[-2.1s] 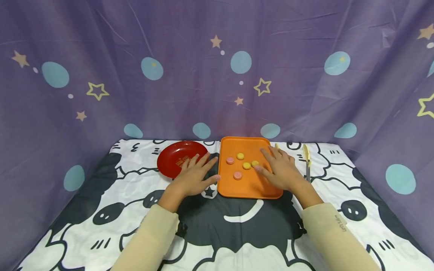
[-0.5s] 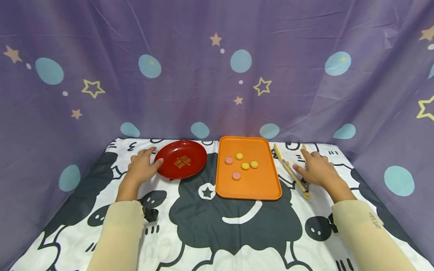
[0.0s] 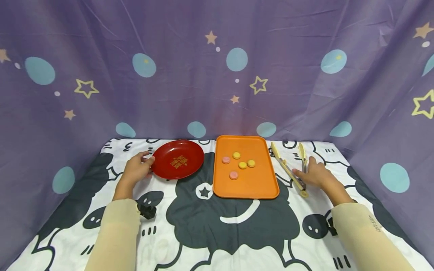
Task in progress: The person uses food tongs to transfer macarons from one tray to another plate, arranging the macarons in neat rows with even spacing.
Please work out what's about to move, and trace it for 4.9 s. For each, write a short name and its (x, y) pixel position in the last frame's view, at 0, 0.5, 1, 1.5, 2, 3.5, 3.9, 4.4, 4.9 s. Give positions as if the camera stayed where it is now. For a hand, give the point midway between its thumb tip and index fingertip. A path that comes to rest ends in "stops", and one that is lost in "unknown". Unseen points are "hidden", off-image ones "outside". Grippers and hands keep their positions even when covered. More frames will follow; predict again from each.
yellow-tipped metal tongs: (295, 166) (295, 166) (295, 166) (295, 164) (297, 160) (280, 148) (271, 149) (259, 158) (257, 167)
right hand: (299, 165) (295, 173) (290, 175) (296, 168) (298, 165) (280, 151) (271, 153) (262, 161) (264, 172)

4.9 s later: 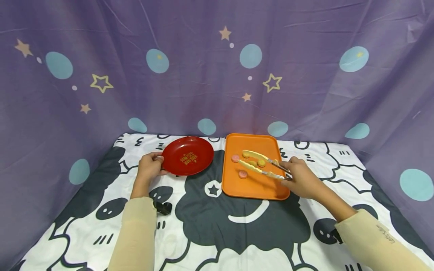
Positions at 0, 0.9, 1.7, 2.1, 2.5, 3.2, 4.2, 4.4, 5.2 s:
yellow-tipped metal tongs: (268, 167) (270, 181) (270, 178) (259, 168) (247, 159) (230, 151) (221, 150) (221, 150) (233, 151)
pink macaron: (243, 174) (243, 174) (243, 172) (232, 163) (221, 153) (206, 146) (202, 155) stops
right hand: (275, 172) (278, 183) (276, 181) (265, 171) (253, 162) (233, 156) (224, 156) (223, 156) (239, 156)

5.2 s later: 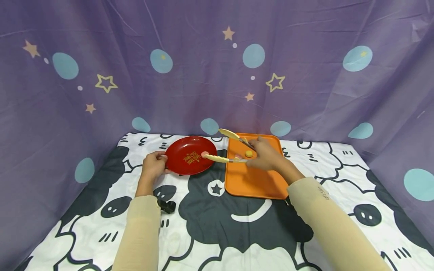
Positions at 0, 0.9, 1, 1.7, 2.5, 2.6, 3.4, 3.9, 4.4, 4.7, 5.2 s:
yellow-tipped metal tongs: (236, 151) (271, 151) (275, 152) (285, 165) (289, 170) (289, 170) (288, 170) (288, 168) (280, 160) (275, 157) (263, 151)
yellow macaron: (264, 162) (264, 162) (264, 162) (264, 162) (264, 162) (264, 162) (265, 161) (264, 159) (256, 152) (250, 150) (239, 145)
right hand: (242, 155) (276, 154) (280, 156) (292, 170) (297, 174) (297, 174) (297, 175) (296, 173) (289, 165) (281, 163) (269, 157)

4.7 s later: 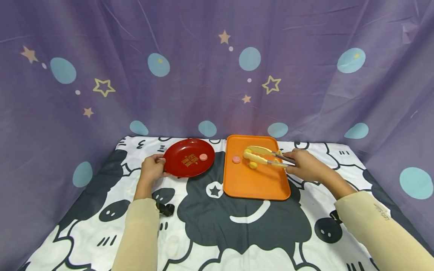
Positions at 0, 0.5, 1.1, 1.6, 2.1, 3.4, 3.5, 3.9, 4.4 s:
yellow-tipped metal tongs: (272, 158) (260, 153) (241, 148) (227, 148) (217, 152) (215, 155) (215, 155) (219, 152) (234, 150)
yellow macaron: (248, 151) (237, 146) (219, 142) (205, 144) (196, 149) (196, 154) stops
right hand: (278, 164) (266, 158) (248, 154) (230, 157) (225, 159) (222, 162) (222, 161) (225, 159) (238, 157)

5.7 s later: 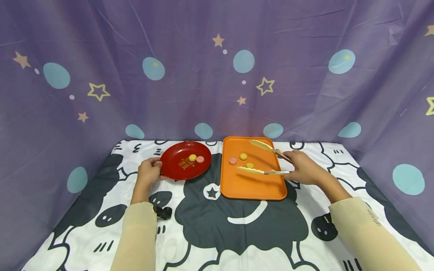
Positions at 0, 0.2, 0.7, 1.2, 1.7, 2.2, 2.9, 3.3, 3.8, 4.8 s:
yellow-tipped metal tongs: (271, 162) (274, 165) (275, 169) (276, 172) (275, 172) (275, 172) (275, 172) (273, 169) (264, 162) (233, 151)
yellow macaron: (250, 166) (250, 166) (250, 166) (250, 166) (249, 166) (249, 166) (248, 167) (247, 163) (239, 158) (210, 149)
right hand: (278, 165) (280, 168) (283, 173) (283, 176) (282, 177) (282, 177) (281, 177) (280, 174) (271, 166) (240, 155)

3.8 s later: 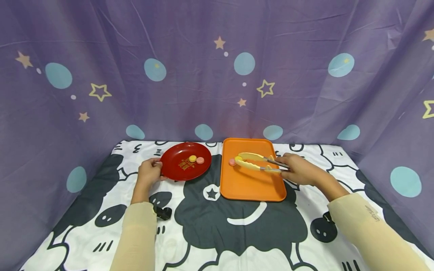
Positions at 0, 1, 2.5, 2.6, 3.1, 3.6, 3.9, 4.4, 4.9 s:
yellow-tipped metal tongs: (264, 163) (234, 152) (207, 154) (206, 154) (204, 154) (204, 155) (205, 152) (219, 150) (228, 151)
yellow macaron: (239, 159) (210, 149) (187, 152) (187, 152) (183, 153) stops
right hand: (271, 167) (240, 156) (214, 160) (214, 160) (211, 161) (211, 161) (213, 158) (224, 155) (235, 154)

